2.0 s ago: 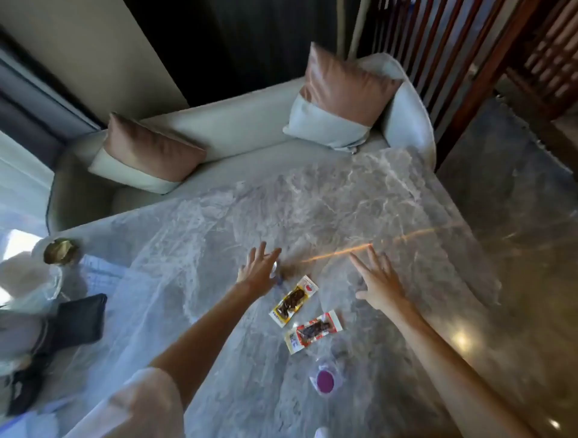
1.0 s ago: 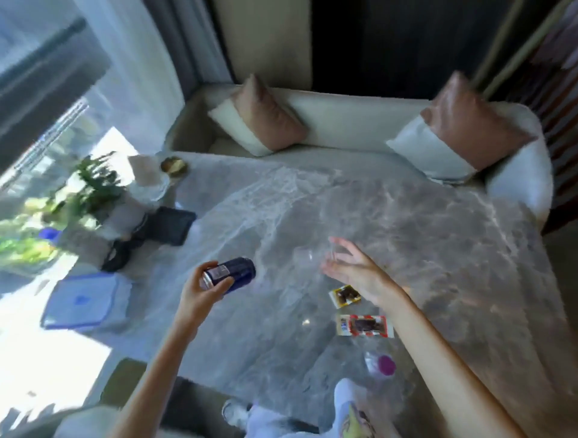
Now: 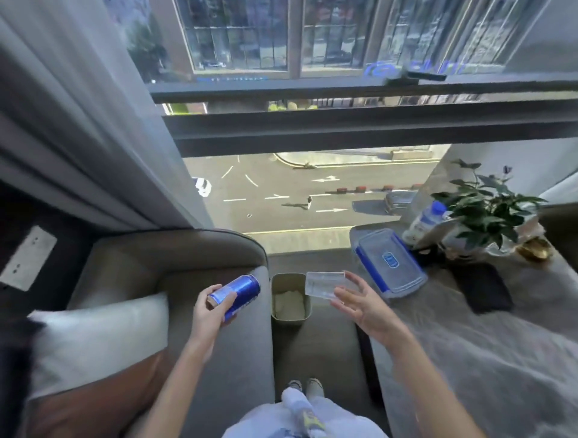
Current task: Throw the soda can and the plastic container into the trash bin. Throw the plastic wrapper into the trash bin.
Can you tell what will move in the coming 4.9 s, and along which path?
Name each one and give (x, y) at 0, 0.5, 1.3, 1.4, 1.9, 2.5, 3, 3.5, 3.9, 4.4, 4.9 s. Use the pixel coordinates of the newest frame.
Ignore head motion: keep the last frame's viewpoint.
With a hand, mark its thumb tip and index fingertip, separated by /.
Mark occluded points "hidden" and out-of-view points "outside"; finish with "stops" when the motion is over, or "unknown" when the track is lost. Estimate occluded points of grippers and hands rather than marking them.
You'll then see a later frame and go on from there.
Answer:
blue Pepsi can: (235, 294) (274, 293) (284, 311) stops
clear plastic cup: (325, 285) (311, 275) (291, 304) (291, 304) hidden hidden hidden hidden hidden hidden hidden
clear bottle with purple cap: outside outside outside outside outside outside outside outside outside (399, 336) (269, 255)
left hand: (233, 296)/(224, 287) (265, 278)/(267, 286) (276, 299)/(277, 307) (280, 301)/(282, 305) (285, 288)/(287, 291) (491, 400)/(495, 383) outside outside outside (357, 303)/(363, 315) (232, 252)/(236, 254)
right hand: (335, 295)/(341, 275) (313, 274)/(320, 275) (298, 299)/(300, 306) (301, 302)/(302, 306) (311, 299)/(313, 297) outside outside outside outside (417, 364)/(432, 339) (284, 253)/(292, 237)

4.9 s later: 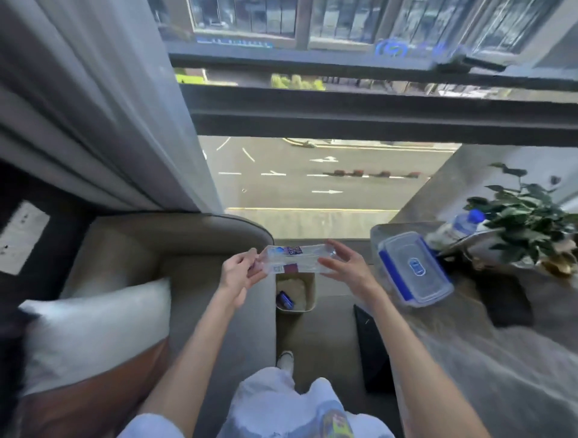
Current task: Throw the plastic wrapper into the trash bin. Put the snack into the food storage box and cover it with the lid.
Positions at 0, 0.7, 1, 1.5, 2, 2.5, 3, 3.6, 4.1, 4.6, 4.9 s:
clear bottle with purple cap: (296, 259) (310, 280) (302, 293) (296, 290) (299, 286) (299, 286) (299, 286) (299, 286) (299, 286) hidden hidden
clear storage box with blue latches: (413, 270) (413, 270) (413, 270) (413, 270) (413, 270) (413, 270) (413, 270) (413, 270) (413, 270) (431, 324) outside
clear lid with blue label: (416, 266) (416, 266) (416, 266) (416, 266) (416, 266) (416, 266) (416, 266) (416, 266) (416, 266) (437, 324) outside
left hand: (255, 253)/(259, 256) (288, 279)/(289, 279) (286, 283)/(286, 283) (290, 281)/(290, 277) (293, 282)/(291, 277) (303, 271)/(300, 268) (462, 346)/(463, 342) (437, 285)/(436, 283) (404, 221)/(396, 224) (416, 294)/(427, 298) outside
right hand: (316, 260)/(323, 240) (324, 276)/(329, 275) (311, 293)/(319, 292) (293, 298)/(302, 295) (297, 292)/(301, 289) (337, 283)/(335, 282) outside/(527, 435) (509, 413)/(503, 401) (448, 296)/(451, 301) (469, 354)/(472, 357) outside

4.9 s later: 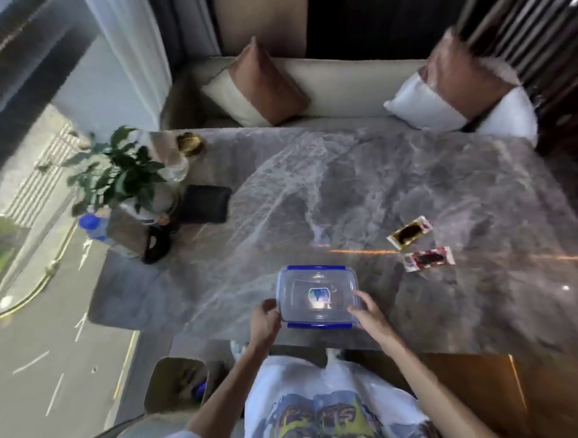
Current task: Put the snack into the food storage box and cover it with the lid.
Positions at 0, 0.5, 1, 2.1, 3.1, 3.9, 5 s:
clear storage box with blue latches: (317, 298) (381, 298) (371, 304) (362, 304) (367, 307) (331, 308) (332, 304)
clear lid with blue label: (319, 295) (380, 294) (370, 301) (362, 302) (471, 336) (391, 310) (392, 313)
left hand: (279, 318)/(288, 314) (355, 297)/(337, 280) (351, 302)/(348, 304) (334, 310)/(335, 308) (337, 280)/(336, 280) (298, 322)/(288, 307) (321, 275)/(315, 265)
right hand: (347, 306)/(351, 292) (420, 341)/(417, 342) (400, 299)/(395, 303) (403, 293)/(396, 300) (496, 354)/(510, 341) (414, 319)/(422, 306) (435, 297)/(440, 289)

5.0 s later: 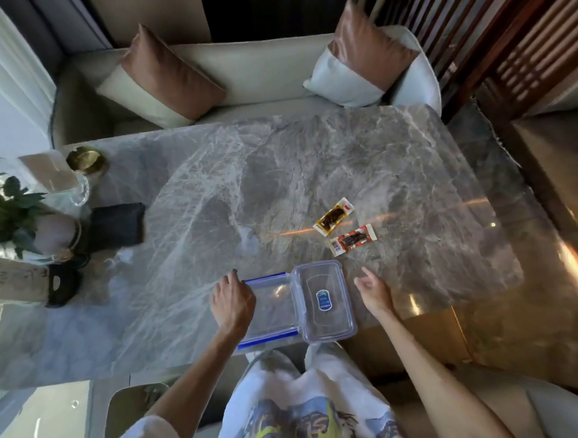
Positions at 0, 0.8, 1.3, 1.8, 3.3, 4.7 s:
red snack packet: (353, 239) (356, 241) (337, 213) (338, 216) (375, 229) (266, 308)
yellow snack packet: (333, 217) (333, 217) (333, 217) (339, 219) (382, 230) (260, 313)
left hand: (241, 284)/(235, 274) (338, 244)/(339, 249) (321, 222)/(318, 224) (325, 225)/(318, 223) (362, 235)/(364, 231) (245, 315)/(246, 316)
right hand: (356, 280)/(362, 270) (374, 236)/(372, 235) (354, 200)/(353, 200) (353, 201)/(352, 201) (400, 226)/(393, 220) (285, 311)/(279, 308)

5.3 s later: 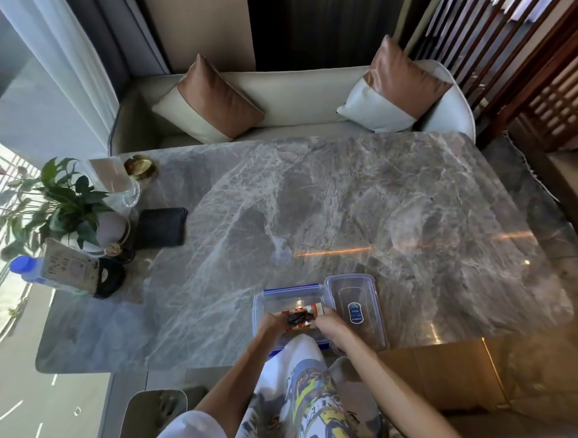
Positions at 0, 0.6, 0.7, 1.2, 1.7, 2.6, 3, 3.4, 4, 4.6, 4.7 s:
clear lid with blue label: (356, 312) (355, 313) (354, 313) (375, 300) (294, 297) (296, 316) stops
left hand: (285, 318)/(287, 324) (345, 277)/(348, 268) (348, 280)/(350, 267) (360, 270)/(355, 259) (256, 312)/(251, 317) (258, 325)/(252, 327) (258, 327)/(252, 318) (271, 312)/(265, 283) (290, 297)/(294, 283) (291, 323)/(296, 296) (289, 335)/(293, 314)
right hand: (315, 327)/(312, 317) (380, 353)/(382, 356) (366, 354)/(376, 357) (390, 330)/(392, 327) (327, 298)/(328, 290) (329, 314)/(332, 302) (328, 319)/(333, 306) (318, 324)/(310, 287) (309, 331)/(306, 293) (312, 324)/(355, 301) (316, 331)/(344, 333)

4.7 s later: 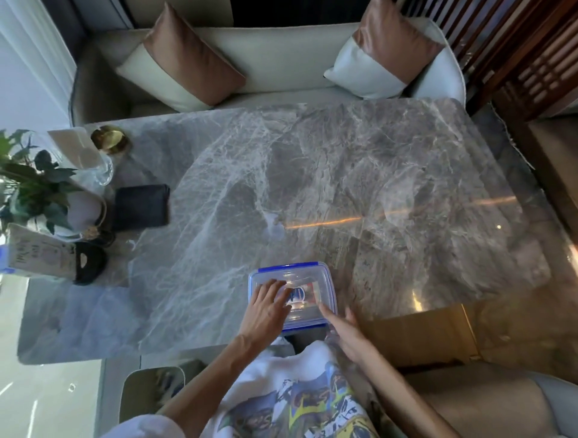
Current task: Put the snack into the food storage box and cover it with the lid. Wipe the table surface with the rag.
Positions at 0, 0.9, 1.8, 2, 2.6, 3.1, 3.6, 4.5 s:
clear storage box with blue latches: (292, 299) (292, 299) (290, 298) (272, 302) (113, 316) (64, 322) (54, 323) (56, 323)
clear lid with blue label: (294, 294) (292, 294) (291, 295) (272, 299) (100, 315) (52, 320) (43, 321) (52, 320)
red snack packet: (300, 296) (300, 296) (292, 297) (273, 301) (107, 315) (57, 321) (44, 324) (48, 325)
left hand: (287, 311)/(290, 291) (281, 337)/(284, 300) (262, 310)/(266, 306) (246, 321)/(246, 315) (51, 346)/(55, 344) outside/(1, 334) (1, 334)/outside (46, 331)/(41, 315)
right hand: (314, 306)/(340, 306) (308, 341)/(312, 287) (324, 295)/(321, 287) (306, 293)/(302, 285) (132, 307)/(133, 299) (82, 318)/(94, 312) (74, 327)/(76, 287) (83, 334)/(83, 303)

